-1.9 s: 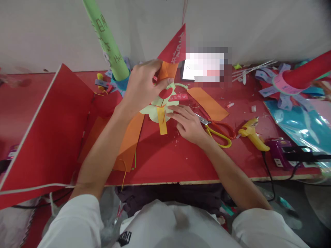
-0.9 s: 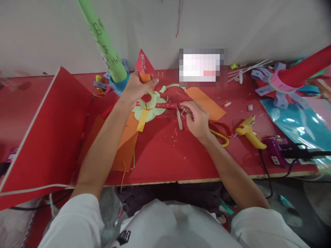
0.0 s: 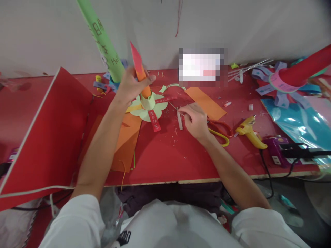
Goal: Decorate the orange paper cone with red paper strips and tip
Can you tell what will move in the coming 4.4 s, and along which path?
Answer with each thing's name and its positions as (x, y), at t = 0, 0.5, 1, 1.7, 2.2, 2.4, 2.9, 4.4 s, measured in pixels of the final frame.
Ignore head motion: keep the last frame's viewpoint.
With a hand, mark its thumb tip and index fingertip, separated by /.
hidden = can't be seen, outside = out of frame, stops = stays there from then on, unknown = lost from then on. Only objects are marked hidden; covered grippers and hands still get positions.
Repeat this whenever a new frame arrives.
orange paper cone with red tip and green flower base: (144, 84) (145, 80) (145, 84) (148, 86) (96, 57) (135, 78) (158, 97) (174, 113)
white marker pen: (179, 120) (179, 120) (179, 120) (179, 120) (189, 111) (193, 108) (204, 99) (195, 117)
left hand: (158, 77)/(150, 76) (157, 68)/(147, 55) (161, 65)/(151, 57) (165, 85)/(157, 80) (101, 17)/(125, 20) (158, 74)/(155, 61) (169, 99)/(162, 89) (182, 120)/(171, 116)
right hand: (187, 113)/(177, 114) (187, 113)/(177, 115) (197, 110)/(186, 113) (204, 106)/(194, 108) (181, 122)/(173, 111) (188, 114)/(180, 107) (200, 104)/(194, 101) (190, 119)/(183, 108)

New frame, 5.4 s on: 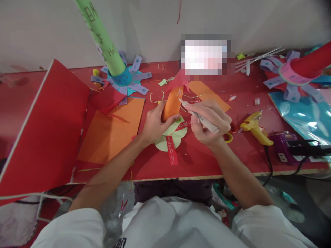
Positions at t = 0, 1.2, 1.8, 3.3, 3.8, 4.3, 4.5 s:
orange paper cone with red tip and green flower base: (173, 107) (172, 107) (171, 106) hidden (167, 101) stops
white marker pen: (199, 116) (196, 117) (194, 120) (186, 118) (188, 116) (183, 122) (191, 117)
right hand: (193, 116)/(185, 108) (190, 114)/(181, 110) (187, 118)/(179, 112) (181, 117)/(173, 111) (182, 116)/(175, 110) (178, 122)/(170, 119) (186, 116)/(179, 110)

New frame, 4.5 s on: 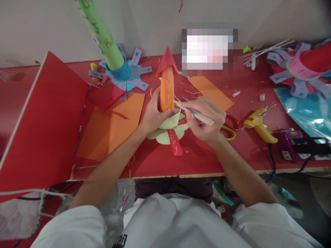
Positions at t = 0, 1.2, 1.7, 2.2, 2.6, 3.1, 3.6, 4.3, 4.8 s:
orange paper cone with red tip and green flower base: (167, 96) (163, 121) (160, 116) (158, 117) (158, 116) (157, 115) (155, 95) (160, 102) (157, 98)
white marker pen: (194, 113) (220, 93) (222, 90) (218, 92) (216, 93) (214, 93) (222, 90) (215, 92) (210, 93)
left hand: (180, 110)/(169, 88) (151, 112)/(158, 89) (161, 130)/(156, 109) (165, 126)/(160, 111) (166, 127)/(162, 113) (171, 120)/(158, 111) (168, 108)/(159, 90) (168, 111)/(165, 90) (165, 106)/(162, 96)
right hand: (188, 112)/(181, 106) (225, 86)/(211, 87) (225, 87)/(212, 86) (220, 86)/(207, 88) (217, 88)/(205, 88) (216, 87)/(204, 89) (223, 84)/(212, 85) (216, 87)/(206, 89) (209, 90)/(203, 90)

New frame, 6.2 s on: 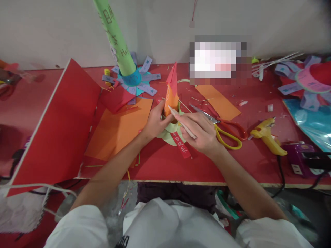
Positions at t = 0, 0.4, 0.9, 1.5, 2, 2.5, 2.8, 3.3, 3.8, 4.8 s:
orange paper cone with red tip and green flower base: (171, 103) (171, 102) (171, 102) (171, 101) (171, 101) (171, 101) (171, 102) (170, 101) (165, 101) (163, 103)
white marker pen: (183, 123) (184, 122) (184, 126) (184, 124) (187, 123) (189, 127) (184, 126) (192, 123) (196, 121) (209, 111)
left hand: (179, 112)/(172, 111) (178, 112)/(173, 110) (181, 112)/(170, 112) (180, 112)/(171, 111) (179, 111)/(170, 111) (179, 111)/(171, 110) (181, 112)/(173, 111) (178, 111)/(171, 110) (176, 109)/(166, 98) (169, 119)/(171, 99)
right hand: (182, 127)/(175, 115) (183, 127)/(176, 114) (181, 132)/(175, 122) (181, 130)/(177, 117) (184, 127)/(179, 117) (186, 131)/(181, 121) (182, 129)/(176, 120) (189, 125)/(183, 115) (192, 127)/(189, 115) (207, 115)/(204, 104)

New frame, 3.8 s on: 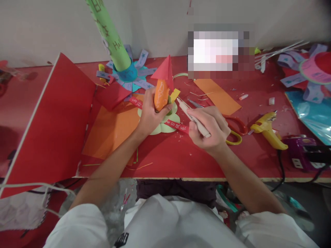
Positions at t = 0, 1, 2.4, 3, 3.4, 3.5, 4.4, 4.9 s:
orange paper cone with red tip and green flower base: (162, 96) (160, 99) (161, 113) (161, 100) (164, 102) (162, 105) (169, 104) (167, 101)
white marker pen: (193, 117) (207, 106) (207, 107) (208, 107) (205, 107) (206, 108) (185, 127) (179, 125)
left hand: (173, 105)/(163, 93) (166, 115)/(167, 94) (164, 125)/(169, 114) (173, 110)/(167, 101) (171, 111)/(171, 87) (169, 115)/(172, 91) (182, 109)/(174, 103) (181, 106)/(176, 98)
right hand: (190, 123)/(186, 111) (205, 110)/(201, 99) (204, 111)/(202, 100) (204, 112)/(205, 100) (202, 113)/(201, 101) (202, 113)/(201, 101) (183, 132)/(178, 123) (177, 131)/(170, 123)

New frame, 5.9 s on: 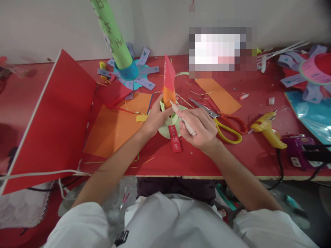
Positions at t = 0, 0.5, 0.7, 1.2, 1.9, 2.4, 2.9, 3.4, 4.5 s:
orange paper cone with red tip and green flower base: (169, 98) (169, 98) (169, 98) (171, 101) (171, 102) (165, 103) (167, 99) (162, 94) (164, 89)
white marker pen: (183, 118) (187, 117) (188, 117) (185, 124) (192, 123) (213, 115) (211, 99) (204, 101) (192, 97)
left hand: (181, 105)/(174, 101) (181, 106)/(174, 100) (180, 107)/(175, 98) (185, 109)/(175, 101) (184, 110)/(174, 103) (178, 106)/(170, 99) (172, 119)/(167, 94) (171, 110)/(165, 95) (174, 102)/(162, 91)
right hand: (181, 122)/(174, 113) (184, 120)/(178, 111) (185, 119)/(179, 112) (182, 126)/(176, 119) (189, 125)/(183, 117) (203, 123)/(209, 110) (206, 105)/(207, 94) (201, 106)/(200, 96) (190, 105)/(183, 99)

